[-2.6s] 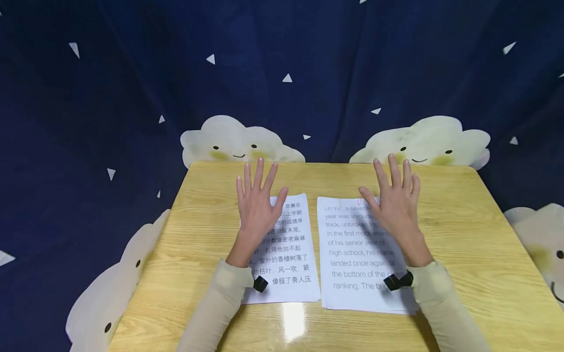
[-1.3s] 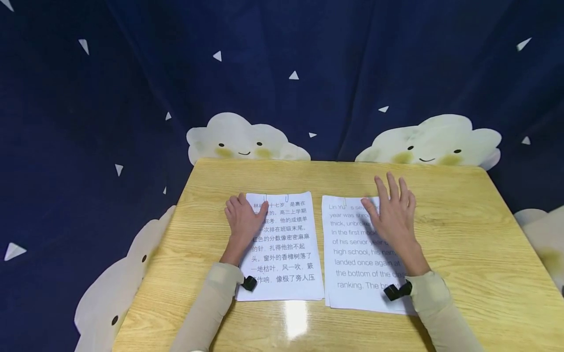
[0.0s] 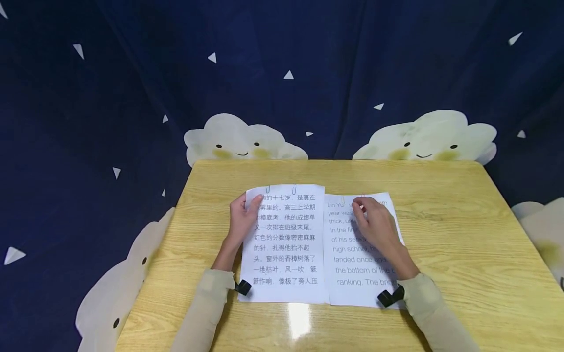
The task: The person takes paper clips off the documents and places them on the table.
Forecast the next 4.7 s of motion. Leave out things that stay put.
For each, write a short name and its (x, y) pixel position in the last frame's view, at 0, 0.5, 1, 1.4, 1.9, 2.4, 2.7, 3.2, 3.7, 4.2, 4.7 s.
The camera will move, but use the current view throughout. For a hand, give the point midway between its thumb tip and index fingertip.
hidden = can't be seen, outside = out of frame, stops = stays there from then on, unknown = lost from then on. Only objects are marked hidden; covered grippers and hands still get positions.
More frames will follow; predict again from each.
document with Chinese text: (285, 242) (297, 246) (300, 247) (307, 243) (316, 238) (320, 240) (329, 243) (336, 249) (331, 246) stops
document with English text: (364, 248) (367, 249) (370, 250) (370, 249) (376, 252) (386, 256) stops
blue paper clip: (293, 190) (309, 191) (312, 190) (317, 185) (326, 178) (327, 178) (334, 182) (346, 189) stops
green paper clip: (268, 190) (280, 189) (283, 187) (287, 184) (295, 176) (295, 178) (302, 183) (313, 188) stops
left hand: (265, 195) (277, 194) (279, 193) (285, 190) (293, 195) (296, 196) (305, 202) (314, 206) stops
right hand: (355, 203) (340, 201) (342, 207) (345, 199) (356, 193) (358, 190) (359, 188) (359, 185) (351, 186) stops

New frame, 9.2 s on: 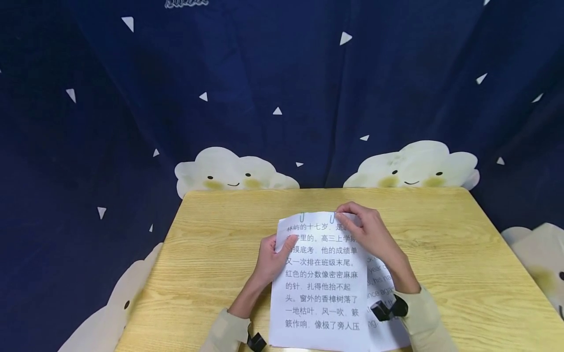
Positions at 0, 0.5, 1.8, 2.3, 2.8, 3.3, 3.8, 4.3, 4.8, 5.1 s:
blue paper clip: (332, 218) (335, 224) (337, 218) (338, 216) (340, 214) (344, 211) (347, 210) (352, 208) (361, 205) (361, 205)
right hand: (338, 215) (340, 219) (342, 217) (342, 216) (343, 214) (347, 211) (350, 210) (356, 206) (365, 204) (365, 202)

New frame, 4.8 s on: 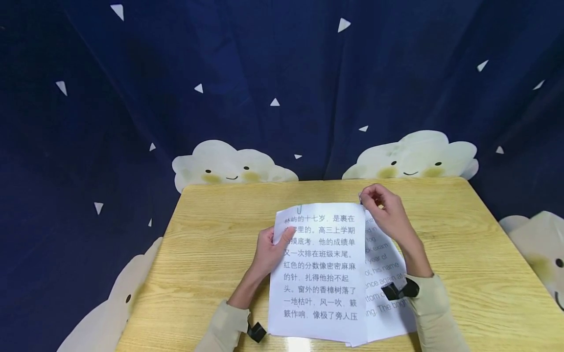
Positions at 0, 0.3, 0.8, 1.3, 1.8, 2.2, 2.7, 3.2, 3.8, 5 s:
blue paper clip: (360, 198) (360, 197) (365, 197) (376, 197) (386, 196) (394, 196) (397, 199) (397, 203) (398, 210) (395, 210)
right hand: (364, 196) (364, 195) (369, 197) (380, 199) (389, 196) (398, 195) (400, 198) (401, 203) (402, 208) (401, 209)

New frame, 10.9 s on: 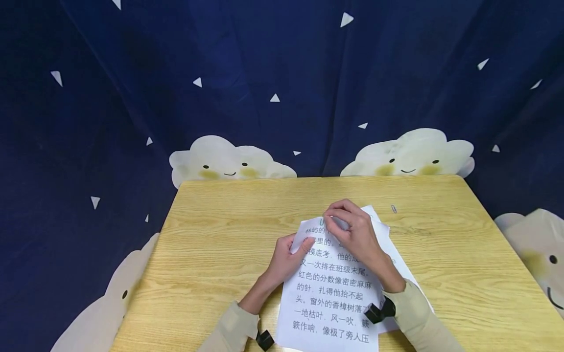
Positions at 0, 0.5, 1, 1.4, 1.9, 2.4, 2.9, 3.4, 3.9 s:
green paper clip: (322, 222) (323, 222) (323, 222) (323, 222) (330, 216) (330, 215) (335, 212) (341, 209) (351, 204)
right hand: (327, 217) (327, 217) (328, 217) (327, 217) (336, 213) (335, 215) (339, 210) (345, 206) (355, 200)

